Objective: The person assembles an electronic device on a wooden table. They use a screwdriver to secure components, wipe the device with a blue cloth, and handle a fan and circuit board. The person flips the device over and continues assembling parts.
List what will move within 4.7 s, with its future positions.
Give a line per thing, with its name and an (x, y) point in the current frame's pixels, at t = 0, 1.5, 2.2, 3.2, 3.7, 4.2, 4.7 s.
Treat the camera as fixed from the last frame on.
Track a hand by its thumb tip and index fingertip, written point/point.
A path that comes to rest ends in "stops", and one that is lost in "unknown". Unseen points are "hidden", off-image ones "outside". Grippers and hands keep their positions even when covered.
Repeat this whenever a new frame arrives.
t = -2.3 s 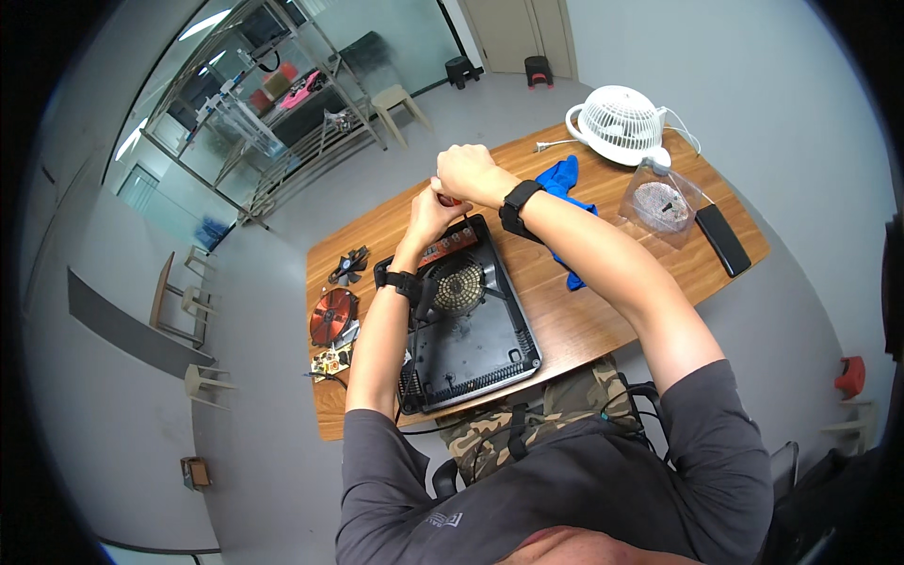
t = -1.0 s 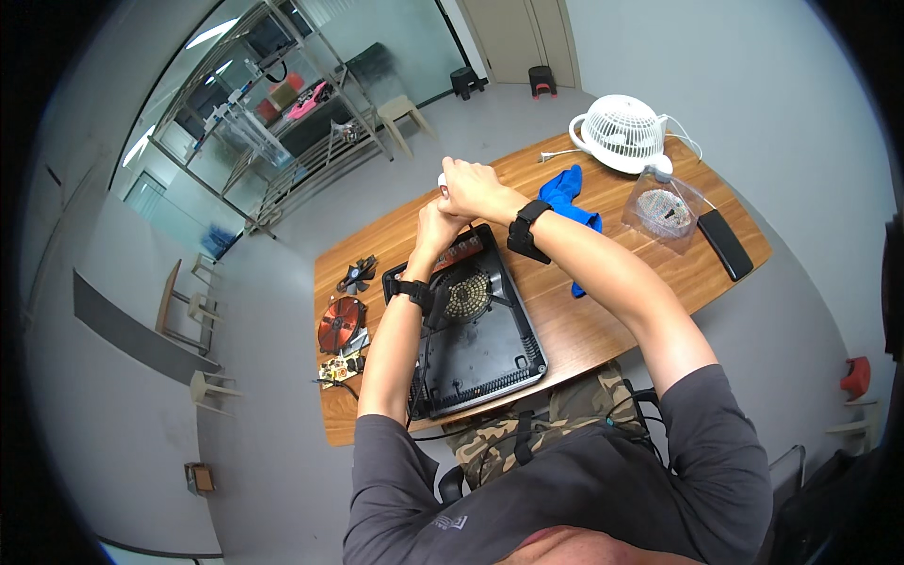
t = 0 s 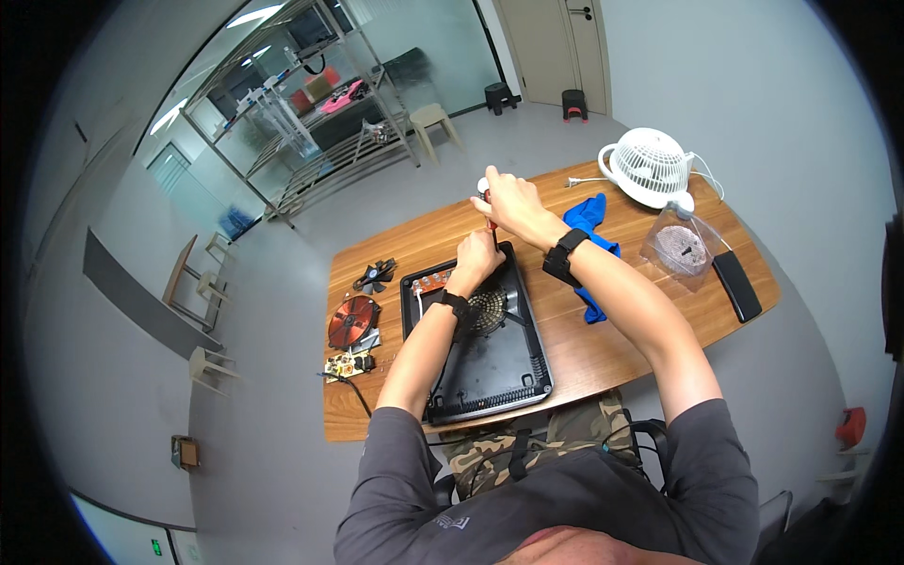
red and white screwdriver: (489, 212) (541, 236) (536, 264) (544, 288) stops
orange control board strip with white cable: (439, 280) (439, 280) (439, 280) (452, 275) (455, 270) (425, 234) (435, 250)
left hand: (497, 254)/(490, 250) (404, 307)/(397, 302) (391, 312)/(388, 310) (419, 291)/(421, 277) (417, 285)/(420, 276) (390, 254)/(395, 245) (402, 268)/(404, 256)
right hand: (475, 201)/(493, 183) (546, 230)/(565, 218) (540, 263)/(559, 252) (514, 264)/(515, 246) (511, 264)/(503, 247) (476, 226)/(469, 213) (481, 243)/(475, 230)

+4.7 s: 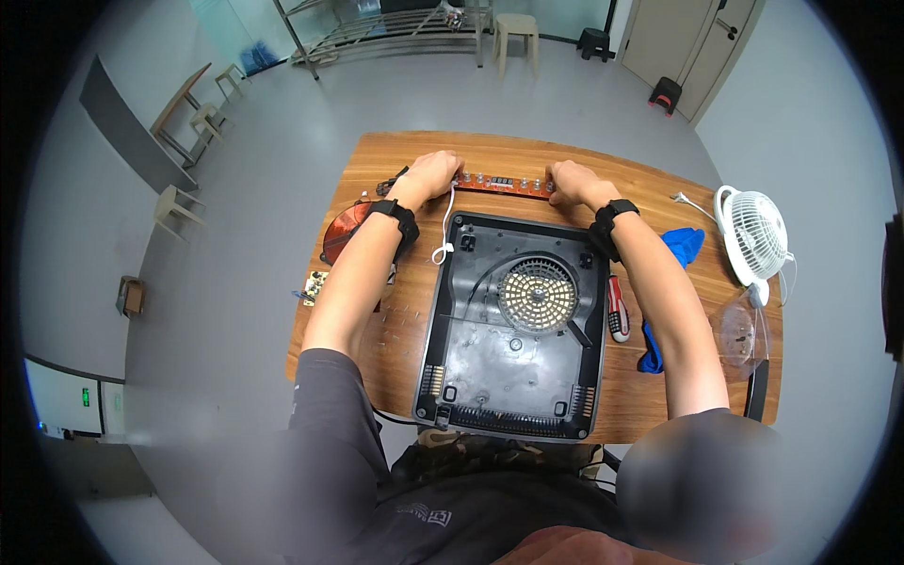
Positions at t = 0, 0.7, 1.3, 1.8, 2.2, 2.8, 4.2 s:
orange control board strip with white cable: (503, 184) (500, 203) stops
blue cloth: (670, 275) (670, 275) (667, 301) (644, 306) (592, 289) (592, 284) (494, 263)
left hand: (448, 183)/(457, 169) (446, 195)/(455, 177) (461, 322)/(457, 277) (461, 304)/(455, 262) (439, 264)/(435, 250) (466, 319)/(468, 273) (489, 382)/(503, 310)
right hand: (557, 202)/(554, 182) (582, 201)/(582, 183) (642, 287)/(651, 255) (620, 245)/(627, 202) (570, 268)/(570, 229) (568, 266)/(569, 228) (475, 251)/(470, 208)

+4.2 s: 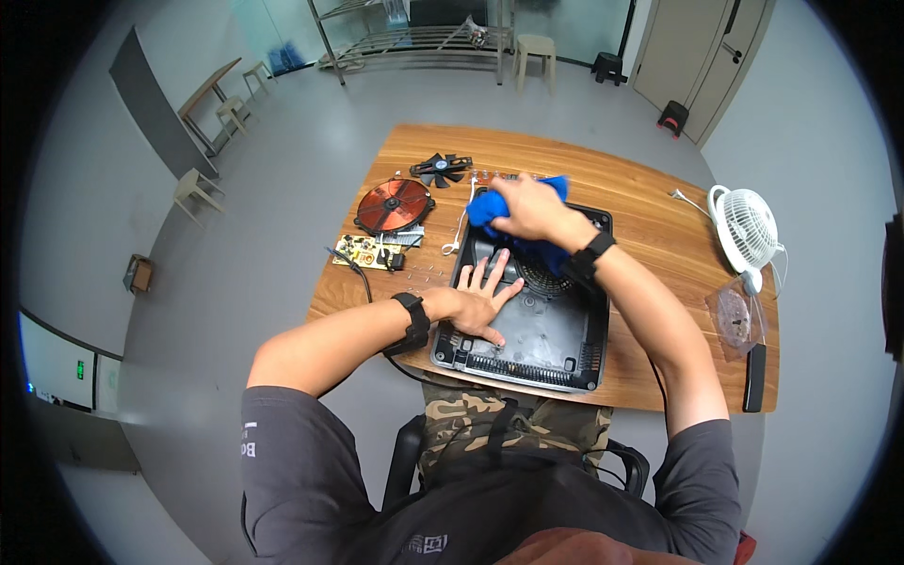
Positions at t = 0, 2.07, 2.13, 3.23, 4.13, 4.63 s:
blue cloth: (517, 216) (510, 216) (513, 213) (552, 222) (577, 239) (587, 241)
right hand: (496, 222)/(494, 187) (504, 220)/(491, 207) (510, 211)/(497, 195) (528, 213)/(527, 193) (557, 236)/(553, 214) (588, 257)/(589, 213)

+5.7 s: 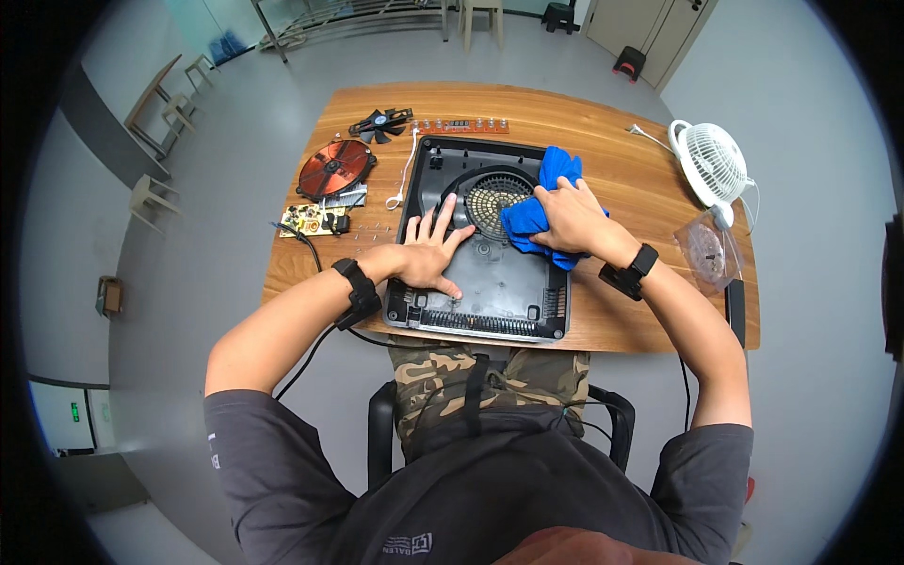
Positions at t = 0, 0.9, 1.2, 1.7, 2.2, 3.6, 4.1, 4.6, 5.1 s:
blue cloth: (545, 212) (517, 174) (511, 179) (516, 194) (517, 195) (494, 189) (499, 200) (472, 209) (463, 214)
left hand: (457, 300)/(469, 228) (462, 298)/(474, 226) (461, 299)/(471, 227) (461, 299)/(474, 228) (461, 301)/(470, 230) (435, 334)/(469, 296) (430, 330)/(471, 298) (433, 329)/(468, 300) (440, 324)/(469, 298)
right hand: (536, 240)/(545, 204) (496, 223)/(494, 174) (498, 226)/(489, 175) (500, 220)/(499, 187) (513, 235)/(489, 205) (476, 228)/(458, 196) (478, 244)/(460, 220) (438, 254)/(430, 243) (427, 252)/(415, 226)

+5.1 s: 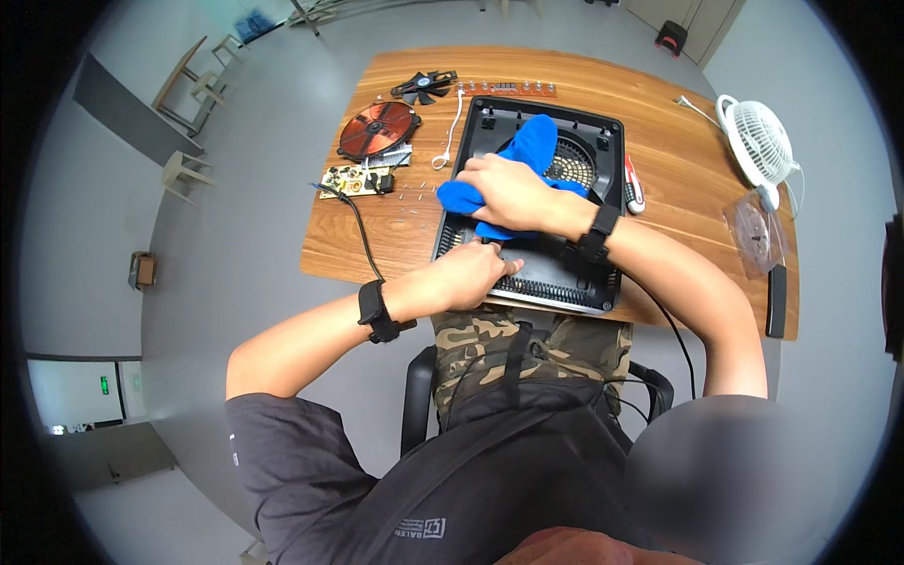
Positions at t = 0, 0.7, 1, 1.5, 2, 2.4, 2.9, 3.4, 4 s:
blue cloth: (511, 175) (553, 207) (565, 210) (569, 212) (572, 221) (550, 225) (567, 219) (502, 216) (509, 218)
left hand: (485, 288)/(516, 263) (471, 295)/(514, 263) (472, 290)/(517, 264) (484, 287)/(520, 265) (479, 288)/(521, 265) (479, 290)/(512, 270) (486, 295)/(523, 261) (444, 239)/(432, 246) (456, 240)/(441, 259)
right hand: (474, 213)/(461, 187) (577, 261)/(550, 250) (602, 257)/(591, 253) (605, 264)/(579, 258) (608, 272)/(586, 271) (563, 284)/(537, 273) (595, 263)/(567, 252) (488, 270)/(473, 240) (480, 280)/(478, 261)

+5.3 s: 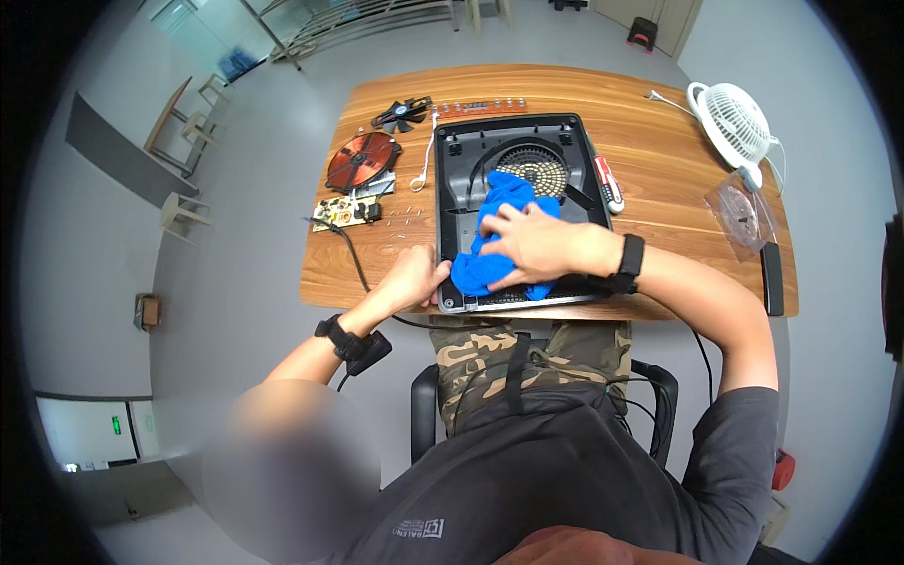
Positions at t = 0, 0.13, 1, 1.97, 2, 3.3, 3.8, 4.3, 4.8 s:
blue cloth: (501, 232) (502, 236) (541, 226) (649, 174) (647, 177) (621, 208) stops
black plastic cooktop casing: (521, 210) (521, 210) (521, 210) (519, 206) (518, 206) (497, 190) (487, 137) (504, 180) (504, 192)
left hand: (450, 264)/(434, 281) (449, 265)/(435, 280) (447, 265)/(432, 282) (603, 188)/(558, 170) (605, 190)/(559, 174) (572, 130)/(528, 150) (432, 40)/(454, 69) (418, 128)/(456, 137) (422, 153)/(457, 162)
right hand: (496, 292)/(486, 256) (494, 298)/(485, 264) (550, 270)/(535, 236) (652, 163)/(656, 150) (651, 168)/(655, 154) (613, 201)/(619, 179) (614, 195)/(617, 177) (617, 199)/(620, 178) (621, 200)/(626, 180)

